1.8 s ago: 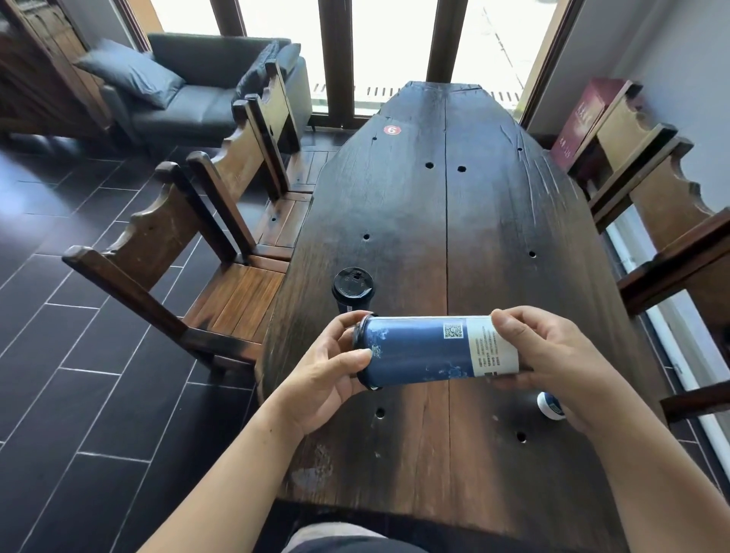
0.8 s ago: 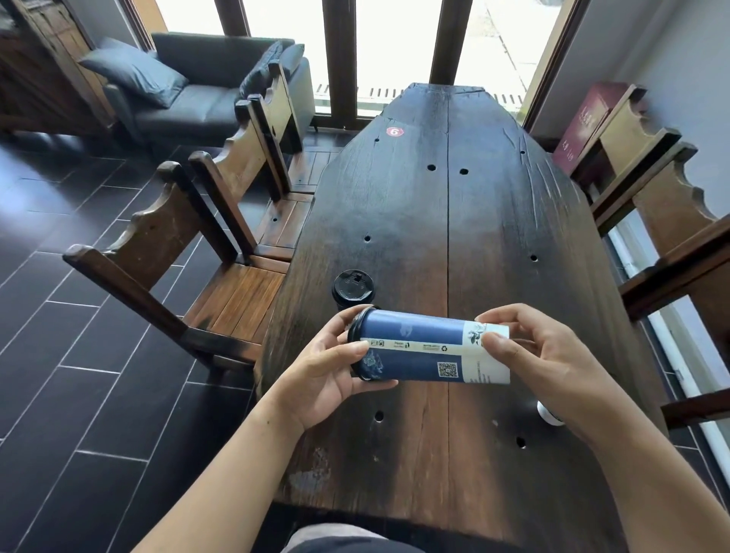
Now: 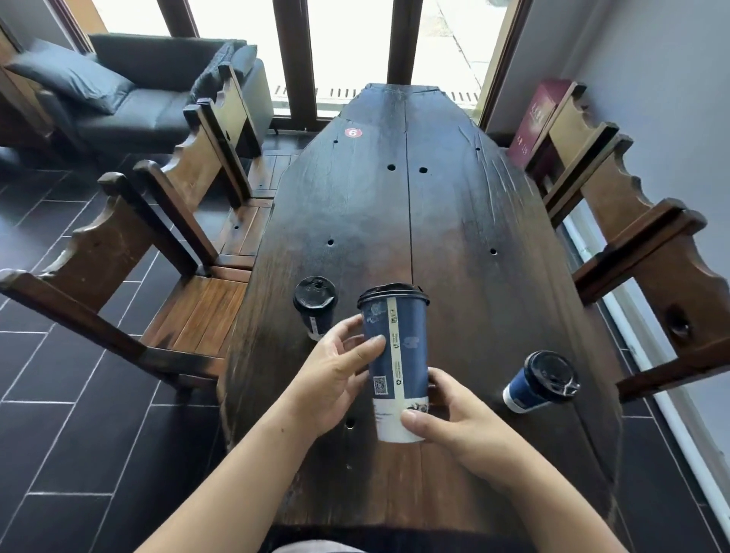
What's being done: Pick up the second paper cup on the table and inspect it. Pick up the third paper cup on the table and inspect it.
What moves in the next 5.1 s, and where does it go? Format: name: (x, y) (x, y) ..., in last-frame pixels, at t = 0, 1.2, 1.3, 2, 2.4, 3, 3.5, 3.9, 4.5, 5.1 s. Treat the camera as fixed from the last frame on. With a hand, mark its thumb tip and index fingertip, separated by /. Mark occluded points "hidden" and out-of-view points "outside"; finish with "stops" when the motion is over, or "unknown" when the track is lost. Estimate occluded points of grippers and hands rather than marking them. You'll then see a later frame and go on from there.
blue paper cup with black lid: (397, 360) (416, 303) (417, 299) (411, 305) stops
left hand: (383, 345)/(379, 322) (413, 323)/(408, 294) (413, 319)/(408, 288) (403, 328)/(399, 297) (392, 341)/(379, 310) (393, 365)/(379, 337) (400, 373)/(393, 348) (479, 394)/(472, 371) (534, 407)/(524, 373) (536, 404)/(527, 362)
right hand: (400, 416)/(402, 380) (418, 332)/(423, 309) (417, 327)/(425, 305) (406, 333)/(418, 308) (412, 352)/(427, 315) (417, 375)/(433, 355) (428, 379)/(439, 359) (505, 412)/(510, 400) (564, 389)/(576, 354) (536, 373)/(546, 345)

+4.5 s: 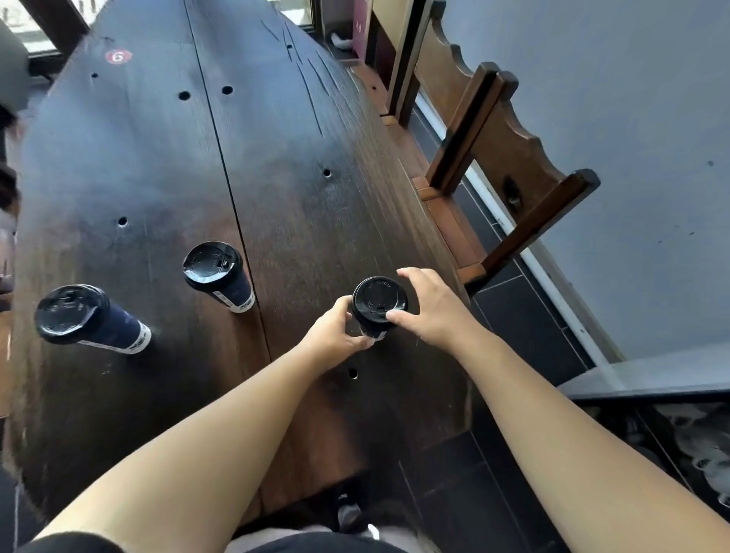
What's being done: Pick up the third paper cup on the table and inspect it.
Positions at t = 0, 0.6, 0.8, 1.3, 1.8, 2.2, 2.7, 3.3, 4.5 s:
blue paper cup with black lid: (378, 307) (360, 321) (328, 330) (201, 395) (94, 428) (109, 422) (124, 418) (213, 388) (239, 378)
left hand: (373, 340)/(361, 307) (366, 342)/(355, 298) (335, 348)/(325, 298) (208, 414)/(183, 326) (84, 472)/(69, 353) (106, 460)/(87, 351) (112, 460)/(101, 344) (219, 413)/(205, 355) (249, 387)/(235, 360)
right hand: (388, 316)/(398, 272) (349, 315)/(363, 276) (315, 307)/(330, 280) (134, 306)/(194, 315) outside/(70, 337) outside/(88, 326) outside/(112, 332) (161, 368)/(201, 327) (196, 345)/(220, 340)

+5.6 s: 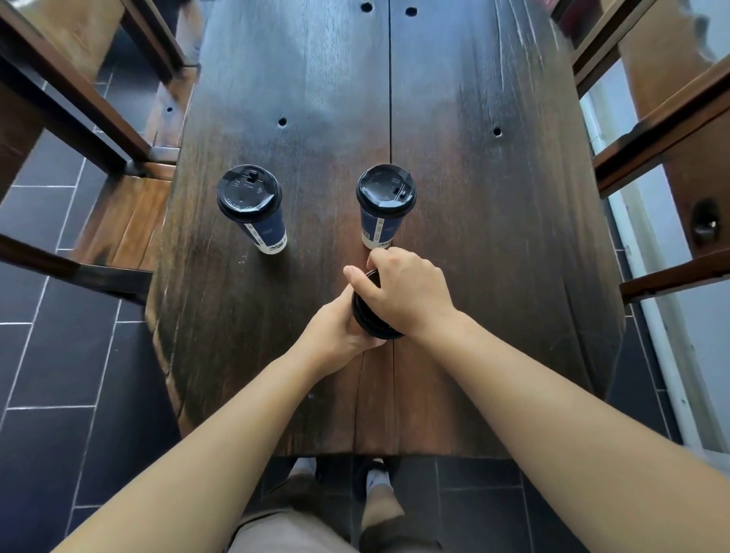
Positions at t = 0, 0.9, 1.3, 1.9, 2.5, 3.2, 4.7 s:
blue paper cup with black lid: (376, 310) (358, 254) (347, 259) (355, 250) (321, 172) (326, 263) (287, 288)
left hand: (388, 336)/(378, 277) (361, 248)/(357, 188) (358, 242)/(355, 181) (365, 229)/(364, 179) (310, 223)/(317, 171) (195, 196)/(294, 234) (96, 264)/(226, 212)
right hand: (349, 264)/(378, 275) (329, 58)/(339, 66) outside/(335, 69) outside/(353, 45) (427, 238)/(410, 215) (434, 234)/(406, 133) (395, 313)/(374, 159)

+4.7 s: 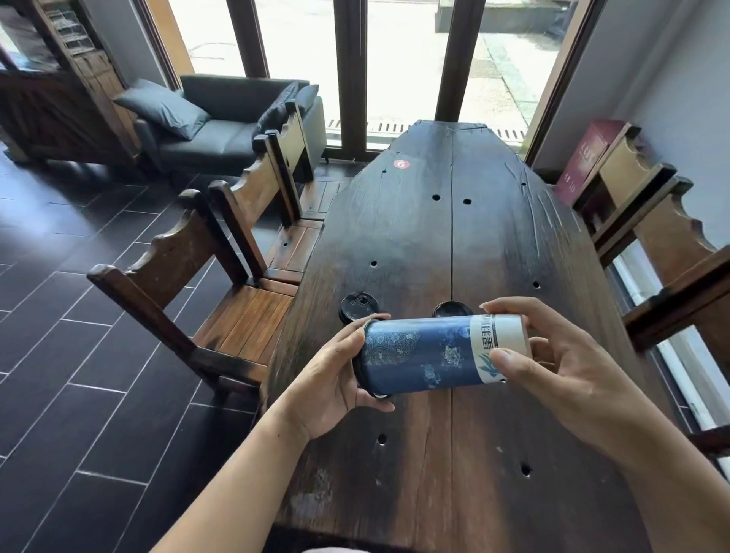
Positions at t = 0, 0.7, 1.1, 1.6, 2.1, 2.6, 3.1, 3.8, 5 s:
blue paper cup with black lid: (440, 353) (439, 353) (448, 342) (446, 341) (454, 352) (462, 350) (449, 350) (447, 355) (541, 364)
left hand: (373, 334)/(393, 320) (375, 358)/(383, 321) (379, 335)/(389, 312) (386, 339)/(390, 313) (389, 369)/(389, 318) (397, 364)/(397, 314) (385, 346)/(391, 316) (377, 353)/(387, 310) (541, 374)/(522, 344)
right hand: (495, 357)/(481, 309) (502, 317)/(483, 325) (511, 338)/(496, 298) (500, 343)/(495, 298) (519, 321)/(507, 317) (522, 339)/(513, 319) (514, 359)/(503, 316) (512, 359)/(489, 333) (537, 385)/(534, 365)

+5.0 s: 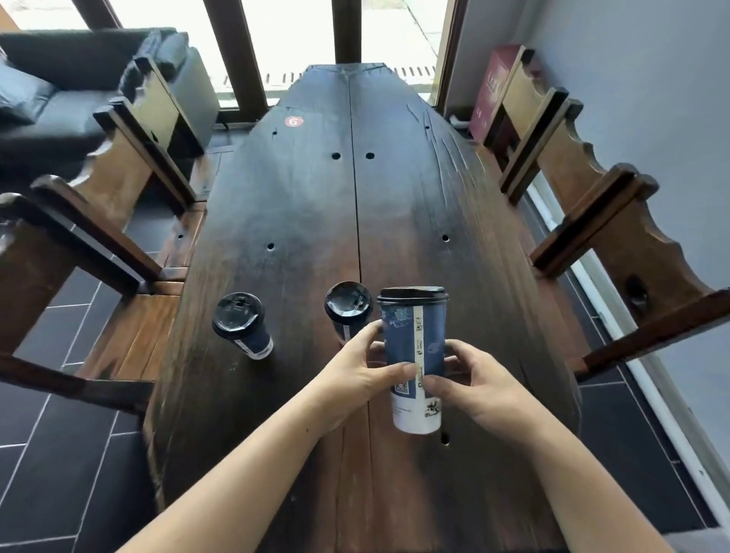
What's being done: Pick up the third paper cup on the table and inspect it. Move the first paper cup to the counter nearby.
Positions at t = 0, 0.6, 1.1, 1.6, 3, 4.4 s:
blue paper cup with black lid: (415, 358) (444, 304) (449, 307) stops
blue paper cup with black lid: (244, 325) (244, 325) (244, 325) (244, 325) (244, 325) outside
left hand: (419, 368)/(406, 328) (443, 324)/(433, 302) (446, 331)/(434, 305) (437, 345)/(416, 309) (237, 375)/(220, 335) outside
right hand: (417, 380)/(419, 352) (449, 334)/(450, 309) (452, 336)/(453, 308) (450, 347)/(453, 325) (267, 370)/(287, 330) outside

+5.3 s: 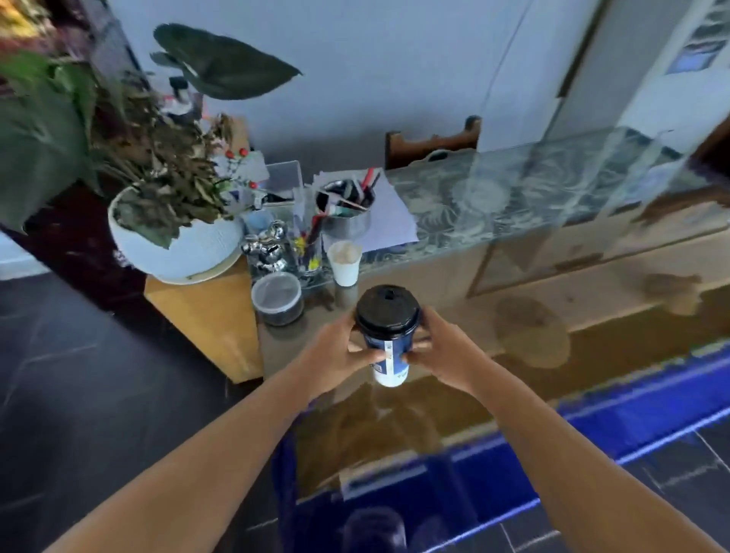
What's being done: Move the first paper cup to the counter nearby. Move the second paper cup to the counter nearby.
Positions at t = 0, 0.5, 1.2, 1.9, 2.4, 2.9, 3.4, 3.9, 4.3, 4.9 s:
left hand: (389, 354)/(378, 314) (396, 347)/(379, 308) (379, 375)/(349, 332) outside outside unknown
right hand: (402, 359)/(403, 313) (413, 343)/(409, 310) (434, 379)/(439, 352) (104, 519)/(118, 474) outside unknown

